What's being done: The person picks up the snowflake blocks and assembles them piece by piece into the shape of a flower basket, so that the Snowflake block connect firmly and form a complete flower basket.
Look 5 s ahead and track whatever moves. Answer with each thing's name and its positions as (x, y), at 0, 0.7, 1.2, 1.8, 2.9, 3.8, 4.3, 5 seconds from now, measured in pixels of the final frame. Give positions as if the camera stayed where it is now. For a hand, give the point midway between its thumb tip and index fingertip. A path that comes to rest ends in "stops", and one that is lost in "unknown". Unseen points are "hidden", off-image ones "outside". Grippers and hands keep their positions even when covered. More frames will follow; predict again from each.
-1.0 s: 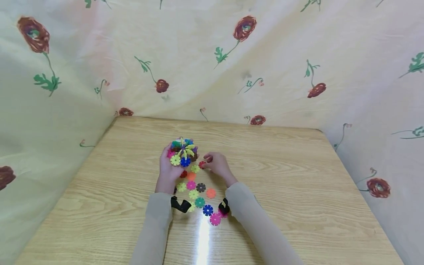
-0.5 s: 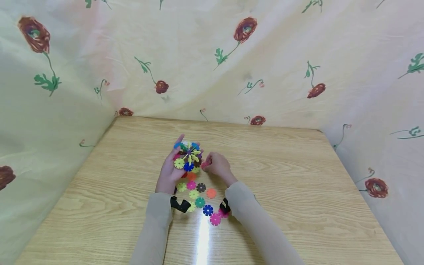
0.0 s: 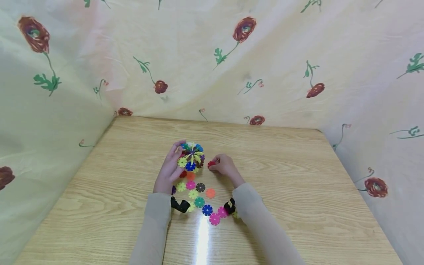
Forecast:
multicolored snowflake block basket: (191, 158) (192, 160) (197, 162) (199, 163) (199, 168) (199, 165) stops
red snowflake block: (211, 165) (217, 157) (216, 153) (215, 154) (215, 162) (220, 158) stops
left hand: (191, 143) (199, 155) (204, 156) (206, 158) (207, 158) (206, 156) stops
right hand: (217, 167) (225, 156) (224, 151) (222, 153) (223, 163) (226, 160) stops

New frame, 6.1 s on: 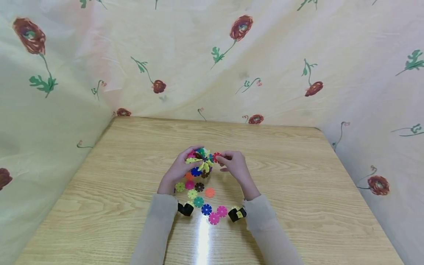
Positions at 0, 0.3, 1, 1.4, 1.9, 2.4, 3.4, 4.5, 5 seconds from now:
multicolored snowflake block basket: (201, 163) (200, 163) (191, 160) (190, 159) (189, 159) (189, 161) (195, 165) (190, 165) (189, 171)
red snowflake block: (217, 158) (216, 159) (207, 156) (206, 159) (204, 159) (205, 164) (210, 172) (202, 171) (200, 175)
brown snowflake block: (199, 187) (199, 187) (198, 188) (198, 191) (206, 179) (215, 159) (211, 163) (204, 162) (204, 166)
left hand: (210, 154) (210, 154) (194, 151) (194, 151) (194, 152) (197, 156) (204, 161) (194, 162) (194, 168)
right hand: (223, 158) (222, 159) (205, 188) (206, 190) (214, 179) (222, 159) (219, 163) (216, 189) (219, 188)

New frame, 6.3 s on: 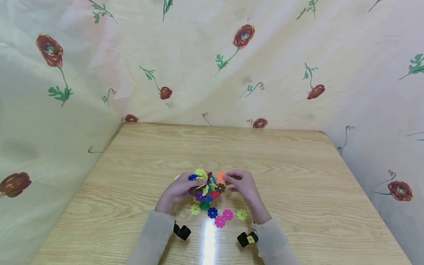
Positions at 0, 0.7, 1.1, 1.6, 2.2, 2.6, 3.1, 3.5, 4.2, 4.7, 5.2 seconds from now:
multicolored snowflake block basket: (207, 185) (208, 189) (210, 189) (210, 182) (204, 179) (201, 178) (199, 179) (200, 180) (205, 185) (207, 187) (208, 188)
red snowflake block: (215, 194) (217, 200) (218, 200) (217, 194) (204, 188) (200, 186) (198, 185) (200, 188) (202, 194) (204, 197) (207, 198)
brown snowflake block: (221, 188) (222, 194) (224, 194) (223, 188) (214, 187) (210, 185) (209, 186) (210, 189) (213, 196) (215, 199) (216, 201)
orange snowflake block: (221, 177) (222, 183) (222, 184) (223, 178) (219, 180) (216, 178) (214, 179) (216, 182) (220, 189) (222, 192) (223, 195)
blue snowflake block: (213, 213) (213, 213) (213, 213) (213, 213) (213, 213) (213, 213) (213, 212) (223, 200) (225, 178) (223, 182) (222, 183)
left hand: (212, 183) (214, 187) (217, 188) (216, 179) (208, 170) (207, 169) (204, 169) (207, 171) (211, 175) (214, 178) (216, 179)
right hand: (231, 176) (231, 182) (231, 184) (234, 177) (227, 186) (217, 208) (219, 212) (231, 198) (232, 177) (231, 182) (230, 184)

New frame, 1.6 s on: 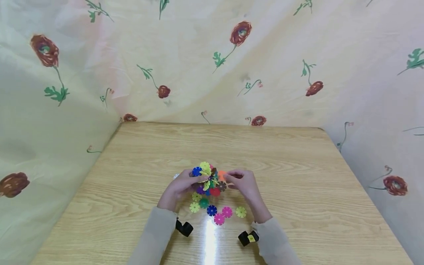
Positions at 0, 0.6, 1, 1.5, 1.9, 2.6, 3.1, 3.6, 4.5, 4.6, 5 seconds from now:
multicolored snowflake block basket: (208, 180) (203, 177) (200, 176) (198, 177) (199, 179) (204, 183) (206, 185) (207, 186) (205, 180) stops
red snowflake block: (215, 191) (203, 186) (199, 184) (197, 183) (198, 186) (201, 192) (203, 195) (205, 196) (196, 189) stops
brown snowflake block: (222, 186) (212, 185) (209, 183) (208, 184) (208, 187) (211, 194) (214, 197) (214, 199) (205, 195) stops
orange snowflake block: (222, 176) (218, 177) (214, 176) (213, 177) (215, 180) (219, 186) (220, 190) (221, 192) (214, 191) stops
blue snowflake block: (212, 211) (212, 211) (212, 211) (212, 210) (222, 197) (223, 176) (222, 180) (221, 181) stops
left hand: (214, 177) (207, 168) (205, 168) (203, 167) (205, 169) (210, 174) (213, 176) (214, 177) (207, 171) stops
right hand: (232, 175) (226, 184) (216, 205) (218, 209) (229, 195) (231, 175) (230, 180) (228, 182) (225, 183) stops

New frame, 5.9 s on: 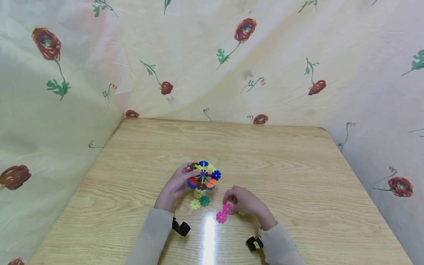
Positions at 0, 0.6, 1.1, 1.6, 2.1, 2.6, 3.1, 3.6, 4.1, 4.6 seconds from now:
multicolored snowflake block basket: (202, 176) (204, 178) (208, 181) (209, 181) (210, 182) (212, 183) (212, 173) (211, 171) (210, 172) (208, 174)
red snowflake block: (193, 181) (194, 183) (198, 185) (199, 186) (202, 187) (203, 186) (203, 173) (202, 164) (199, 162) (198, 162)
brown snowflake block: (201, 187) (202, 189) (206, 193) (207, 193) (210, 194) (211, 194) (205, 180) hidden hidden hidden
orange snowflake block: (211, 183) (212, 187) (216, 191) (217, 191) (219, 193) (220, 192) (213, 183) (210, 180) (206, 177) (201, 180)
blue snowflake block: (216, 174) (218, 179) (222, 184) (223, 184) (224, 185) (226, 185) (222, 181) (219, 181) (216, 179) (216, 182)
pink snowflake block: (227, 208) (230, 177) (223, 173) (223, 172) (223, 174) (224, 174) (226, 171) (225, 173) (221, 171) (219, 177)
yellow snowflake block: (242, 213) (242, 213) (242, 213) (242, 213) (242, 213) (242, 213) (242, 213) (242, 213) (242, 205) (238, 186)
left hand: (205, 167) (206, 169) (211, 171) (213, 171) (215, 172) (215, 171) (210, 162) (215, 165) (210, 164) (211, 165)
right hand: (233, 209) (238, 174) (231, 171) (232, 171) (232, 173) (232, 175) (232, 173) (230, 174) (248, 205) (245, 185)

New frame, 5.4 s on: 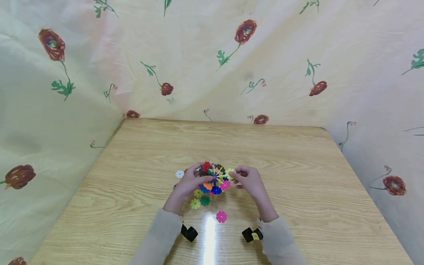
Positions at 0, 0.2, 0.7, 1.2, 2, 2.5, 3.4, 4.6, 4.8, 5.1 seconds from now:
multicolored snowflake block basket: (214, 178) (215, 177) (216, 177) (216, 177) (196, 161) (186, 159) (185, 161) (186, 162) (187, 163) (190, 166)
red snowflake block: (207, 166) (207, 166) (209, 165) (209, 165) (186, 151) (175, 148) (175, 150) (175, 152) (177, 153) (181, 155)
orange snowflake block: (208, 185) (209, 186) (211, 185) (211, 186) (192, 168) (182, 164) (180, 167) (180, 168) (182, 169) (184, 172)
blue snowflake block: (216, 190) (217, 189) (219, 189) (219, 189) (200, 169) (190, 165) (189, 168) (189, 170) (191, 171) (193, 174)
pink snowflake block: (225, 185) (226, 184) (227, 184) (228, 184) (208, 163) (198, 159) (197, 162) (197, 164) (198, 165) (201, 168)
yellow snowflake block: (231, 174) (230, 172) (229, 173) (229, 174) (208, 154) (197, 150) (196, 152) (197, 155) (198, 156) (202, 159)
yellow snowflake block: hidden hidden hidden hidden hidden hidden (200, 170) (202, 185) (205, 184) (214, 179)
pink snowflake block: hidden hidden hidden hidden (196, 184) (196, 184) (199, 182) (200, 187) (202, 189) (208, 188)
left hand: (216, 169) (216, 169) (218, 168) (218, 169) (201, 154) (188, 150) (188, 152) (189, 155) (190, 156) (194, 159)
right hand: (238, 174) (238, 173) (237, 174) (236, 176) (214, 181) (203, 175) (206, 172) (208, 188) (212, 189) (220, 182)

